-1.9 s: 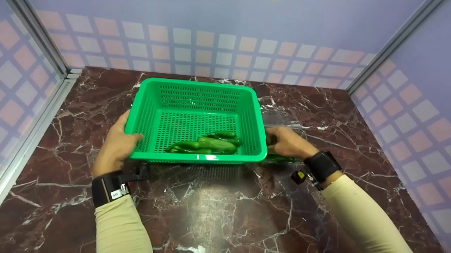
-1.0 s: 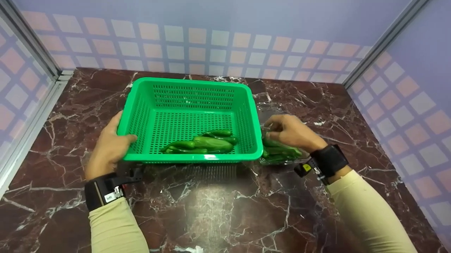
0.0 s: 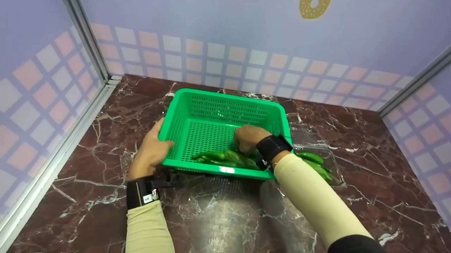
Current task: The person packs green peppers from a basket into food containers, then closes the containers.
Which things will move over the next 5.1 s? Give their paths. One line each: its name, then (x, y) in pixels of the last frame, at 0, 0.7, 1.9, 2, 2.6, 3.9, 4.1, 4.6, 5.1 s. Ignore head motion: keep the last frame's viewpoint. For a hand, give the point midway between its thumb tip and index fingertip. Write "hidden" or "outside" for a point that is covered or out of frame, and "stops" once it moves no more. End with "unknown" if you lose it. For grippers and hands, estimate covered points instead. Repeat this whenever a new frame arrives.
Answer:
long dark green pepper: (244, 147) (239, 144) (240, 143) (240, 143) (247, 136) (287, 137) (297, 139) (306, 143) (311, 141)
right hand: (243, 144) (236, 134) (236, 137) (237, 137) (238, 131) (278, 130) (285, 132) (296, 134) (305, 135)

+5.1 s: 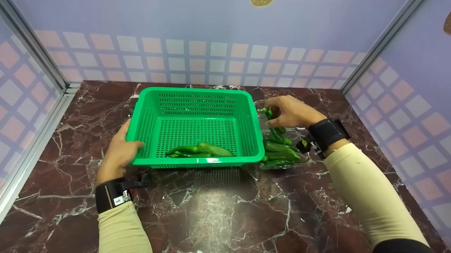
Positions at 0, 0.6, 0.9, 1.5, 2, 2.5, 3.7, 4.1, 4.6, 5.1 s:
long dark green pepper: (273, 124) (276, 127) (277, 129) (276, 134) (275, 141) (275, 141) (270, 141) (272, 142) hidden hidden
right hand: (267, 119) (275, 121) (279, 124) (275, 133) (278, 140) (274, 143) (265, 135) (236, 120) (208, 148) (208, 145)

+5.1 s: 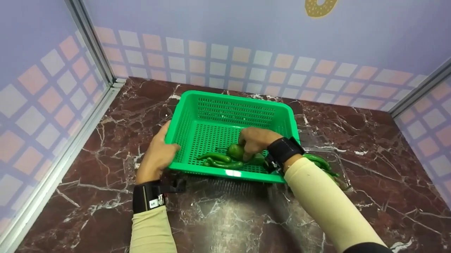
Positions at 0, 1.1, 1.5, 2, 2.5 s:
large light green pepper: (245, 155) (246, 151) (255, 141) (257, 141) (272, 142)
right hand: (241, 155) (246, 148) (255, 140) (258, 139) (274, 140)

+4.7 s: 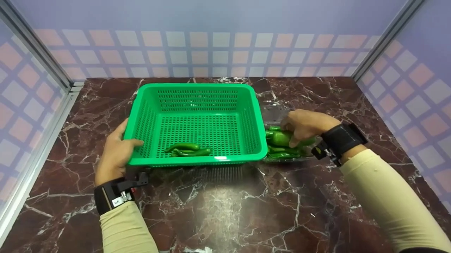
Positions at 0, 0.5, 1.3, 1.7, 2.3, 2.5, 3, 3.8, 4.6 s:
large light green pepper: (290, 140) (289, 141) (279, 137) stops
curved green pepper: (184, 146) (184, 146) (184, 146) (184, 146) (183, 139) (183, 139) (183, 139) (185, 134) (223, 109)
right hand: (285, 138) (287, 133) (264, 115) (193, 130) (186, 136) (185, 137) (185, 137) (192, 132) (227, 110)

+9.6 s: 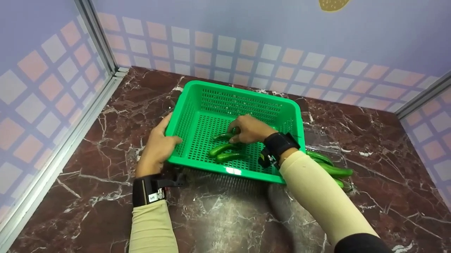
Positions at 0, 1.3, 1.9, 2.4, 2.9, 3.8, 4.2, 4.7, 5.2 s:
small slender green pepper: (225, 135) (272, 118) (316, 127) (328, 130) (326, 140) (321, 155) (318, 151) (318, 155) (323, 157)
right hand: (225, 135) (272, 116) (316, 127) (325, 131) (329, 147) (323, 153) (317, 151) (317, 152) (298, 134)

